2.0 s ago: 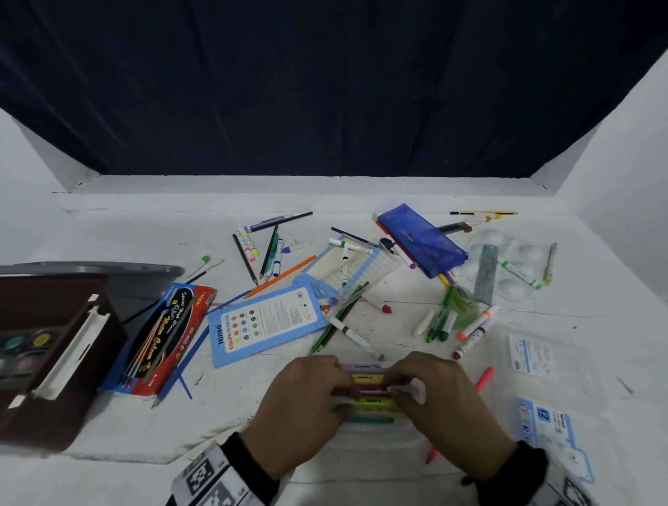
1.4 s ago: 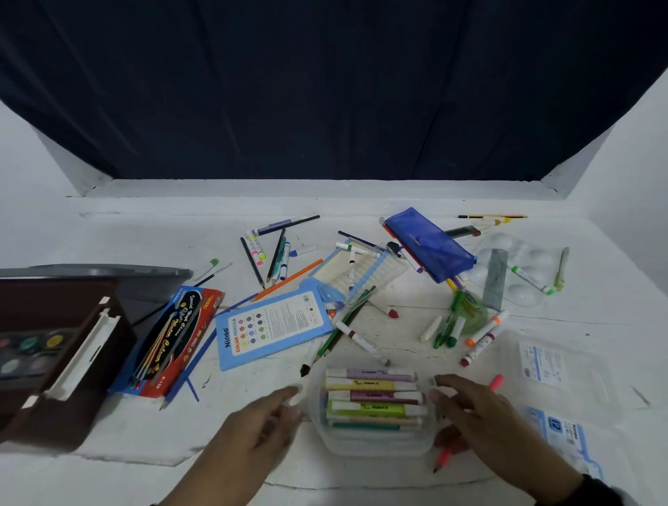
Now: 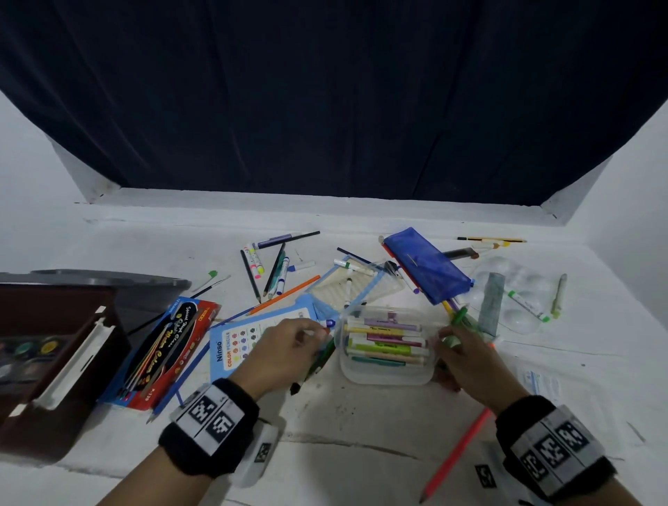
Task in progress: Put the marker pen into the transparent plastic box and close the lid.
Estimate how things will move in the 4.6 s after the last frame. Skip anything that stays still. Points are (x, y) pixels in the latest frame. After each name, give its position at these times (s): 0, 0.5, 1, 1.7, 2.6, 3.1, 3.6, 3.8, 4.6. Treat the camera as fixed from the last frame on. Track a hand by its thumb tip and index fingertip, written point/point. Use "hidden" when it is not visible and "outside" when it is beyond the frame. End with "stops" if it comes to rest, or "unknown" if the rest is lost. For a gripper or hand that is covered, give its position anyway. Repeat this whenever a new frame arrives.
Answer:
blue neon pencil box sleeve: (253, 340) (278, 336) (262, 280) (236, 271) (241, 265) (236, 262) (237, 328) (242, 355) (239, 385)
blue-edged cardboard inner tray: (340, 289) (340, 289) (340, 289) (340, 289) (320, 285) (311, 241) (318, 230) (315, 246) (305, 247)
clear ribbed plastic pen tray: (371, 287) (371, 287) (371, 287) (331, 279) (397, 253) stops
left hand: (325, 328)/(327, 334) (285, 360)/(284, 315) (248, 279)/(255, 272) (215, 285)/(224, 275) (240, 293)/(239, 277) (229, 288)/(222, 262) (226, 322)/(235, 306) (221, 348)/(235, 335) (258, 417)/(273, 350)
right hand: (433, 338)/(434, 342) (424, 366)/(434, 338) (384, 303)/(382, 300) (362, 269)/(352, 269) (330, 288)/(316, 278) (329, 239)/(330, 237) (363, 237)/(362, 235) (362, 250)/(364, 247) (359, 243)/(335, 218)

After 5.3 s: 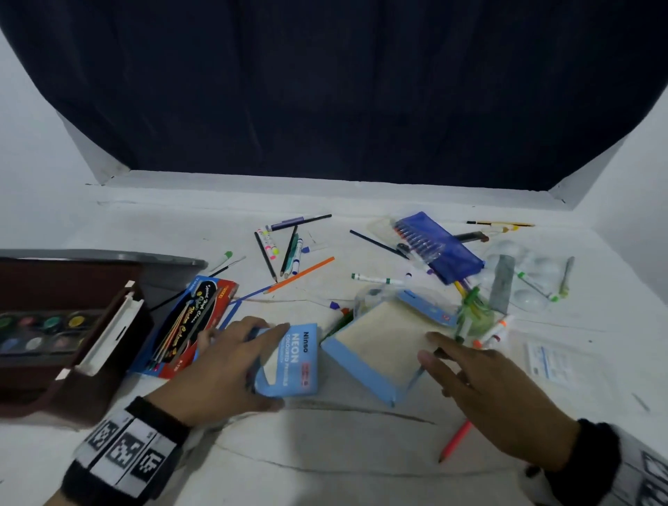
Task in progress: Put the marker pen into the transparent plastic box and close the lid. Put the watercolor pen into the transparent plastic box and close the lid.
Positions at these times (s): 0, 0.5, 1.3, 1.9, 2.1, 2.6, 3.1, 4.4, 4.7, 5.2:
blue neon pencil box sleeve: (273, 360) (243, 398) (269, 397) (274, 370) (283, 371) (290, 370) (284, 361) (184, 428) (181, 445) (257, 419)
blue-edged cardboard inner tray: (388, 344) (371, 405) (365, 390) (376, 374) (381, 368) (389, 362) (397, 356) (257, 384) (255, 394) (281, 332)
left hand: (284, 410)/(291, 323) (249, 470)/(261, 373) (277, 473)/(283, 369) (281, 450)/(282, 342) (286, 445)/(296, 341) (301, 445)/(302, 338) (298, 438)/(295, 330) (223, 480)/(207, 407) (213, 491)/(203, 435) (267, 398)/(260, 363)
right hand: (427, 359)/(419, 335) (385, 463)/(343, 396) (353, 444)/(330, 359) (364, 434)/(336, 344) (363, 421)/(337, 335) (368, 413)/(350, 331) (375, 408)/(362, 320) (307, 403)/(300, 364) (307, 404)/(307, 372) (320, 387)/(317, 360)

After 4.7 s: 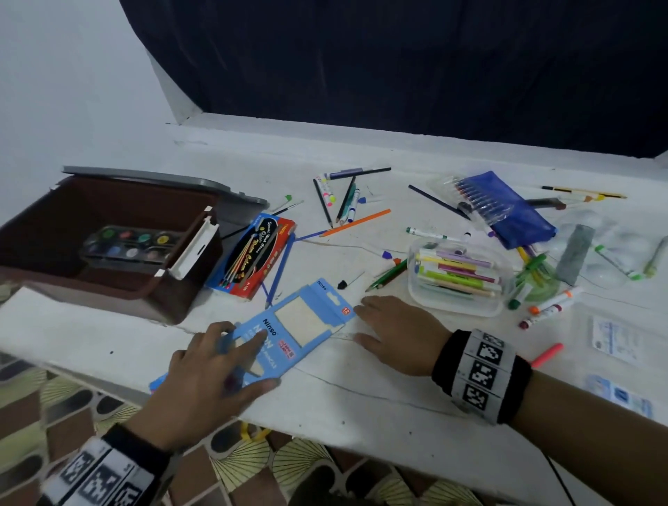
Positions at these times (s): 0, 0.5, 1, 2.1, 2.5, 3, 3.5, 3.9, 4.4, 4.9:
blue neon pencil box sleeve: (238, 358) (303, 345) (293, 310) stops
blue-edged cardboard inner tray: (311, 315) (336, 268) (350, 258) stops
clear ribbed plastic pen tray: (472, 199) (472, 199) (472, 199) (458, 176) (457, 185) (476, 170) (498, 343) (515, 373) (552, 394) (571, 437)
red and blue watercolor pen box: (253, 256) (253, 256) (265, 239) (306, 215) (374, 180) (397, 241) (402, 327) (416, 327) (441, 343) (457, 356)
left hand: (274, 383)/(263, 343) (319, 322)/(314, 294) (291, 264)/(284, 226) (325, 241)/(312, 202) (386, 186)/(352, 128) (353, 231)/(353, 212) (362, 339)/(363, 287) (390, 370)/(396, 301) (435, 371)/(442, 313) (426, 397)/(425, 322)
right hand: (355, 333)/(357, 307) (369, 320)/(367, 298) (378, 294)/(371, 283) (451, 205)/(456, 207) (468, 217)/(465, 170) (504, 201)/(499, 207) (523, 366)/(516, 343) (528, 368)/(517, 353) (576, 378)/(558, 371) (586, 385)/(555, 385)

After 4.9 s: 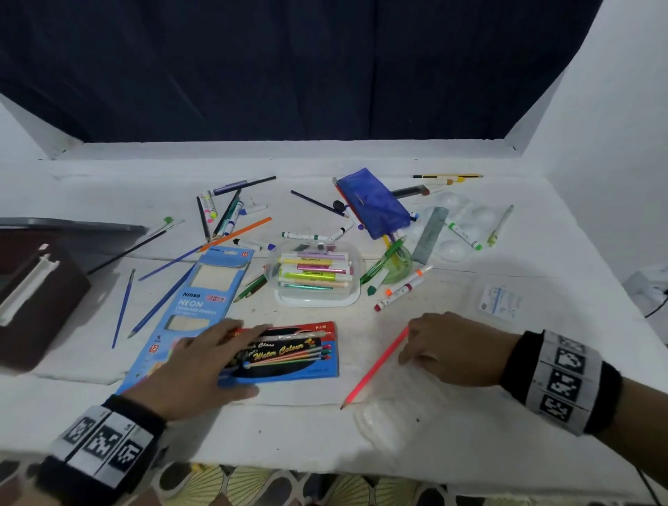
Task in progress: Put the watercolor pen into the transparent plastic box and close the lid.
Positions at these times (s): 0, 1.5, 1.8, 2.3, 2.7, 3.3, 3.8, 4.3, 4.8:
clear ribbed plastic pen tray: (405, 405) (356, 375) (356, 375) (341, 377) (337, 363) (351, 358) stops
red and blue watercolor pen box: (277, 353) (232, 359) (229, 363) (232, 368) (232, 365) (225, 365) (228, 362) (248, 358) (248, 358)
neon pink pencil: (376, 367) (339, 331) (341, 321) (350, 313) stops
white pen with dark green cap: (377, 282) (377, 282) (377, 282) (377, 282) (377, 282) (377, 284) (376, 281) (418, 254) (440, 225)
left hand: (261, 396)/(266, 325) (257, 382)/(266, 324) (256, 387)/(265, 327) (259, 392)/(268, 331) (258, 388)/(267, 329) (295, 390)/(293, 326) (299, 383)/(305, 322) (341, 269)/(344, 258) (382, 258)/(371, 251)
right hand: (412, 354)/(393, 360) (366, 324)/(348, 321) (367, 310)/(360, 314) (344, 407)/(321, 347) (332, 379)/(313, 328) (386, 284)/(379, 279) (378, 281)/(374, 274) (413, 261)/(428, 261) (433, 227)/(443, 233)

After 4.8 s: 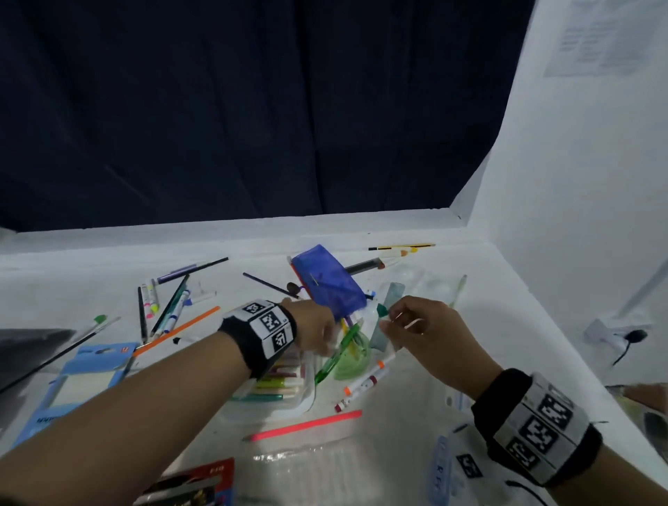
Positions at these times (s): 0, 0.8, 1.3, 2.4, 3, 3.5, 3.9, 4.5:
clear ribbed plastic pen tray: (313, 475) (313, 475) (313, 475) (313, 475) (313, 475) (289, 486) (284, 488) (260, 474)
red and blue watercolor pen box: (188, 488) (188, 488) (188, 488) (188, 488) outside outside outside outside
white pen with dark green cap: (388, 317) (368, 322) (288, 453) (264, 476) (245, 497) (242, 502) (242, 502) hidden
all-white pen: (336, 336) (310, 293) (224, 461) (237, 501) (235, 501) (235, 501) hidden hidden
left hand: (336, 350)/(325, 340) (320, 290)/(319, 289) (240, 474)/(231, 455) outside/(249, 454) outside/(230, 439) outside/(220, 447) outside/(224, 457) (177, 502)/(193, 447)
right hand: (380, 322)/(391, 329) (366, 326)/(367, 317) (289, 442)/(286, 431) (259, 462)/(271, 448) (238, 491)/(244, 461) outside/(237, 447) outside/(234, 452) outside/(219, 453)

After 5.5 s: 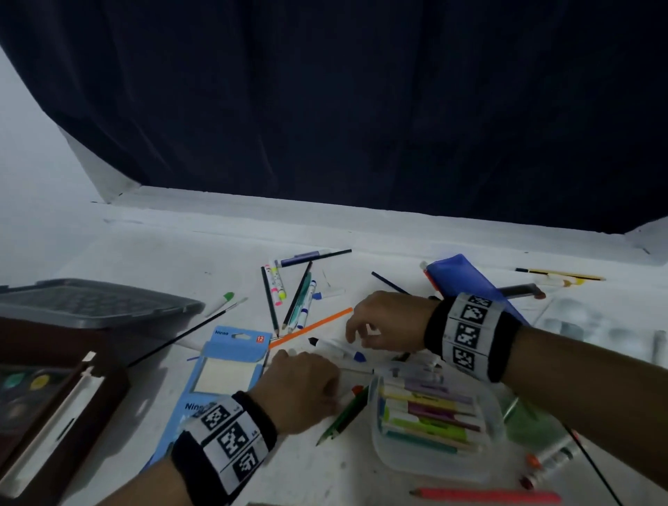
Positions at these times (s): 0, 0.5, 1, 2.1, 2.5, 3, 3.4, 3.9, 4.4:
white pen with red-orange cap: (348, 396) (316, 373) (290, 379) outside outside outside outside outside hidden
white pen with blue cap: (344, 351) (342, 348) (385, 347) outside outside outside outside outside outside
left hand: (344, 395)/(331, 390) (318, 380)/(316, 370) (285, 408)/(295, 380) outside outside outside outside outside outside/(391, 505)
right hand: (362, 342)/(349, 339) (357, 354)/(338, 340) (386, 352)/(366, 346) outside outside outside outside outside outside

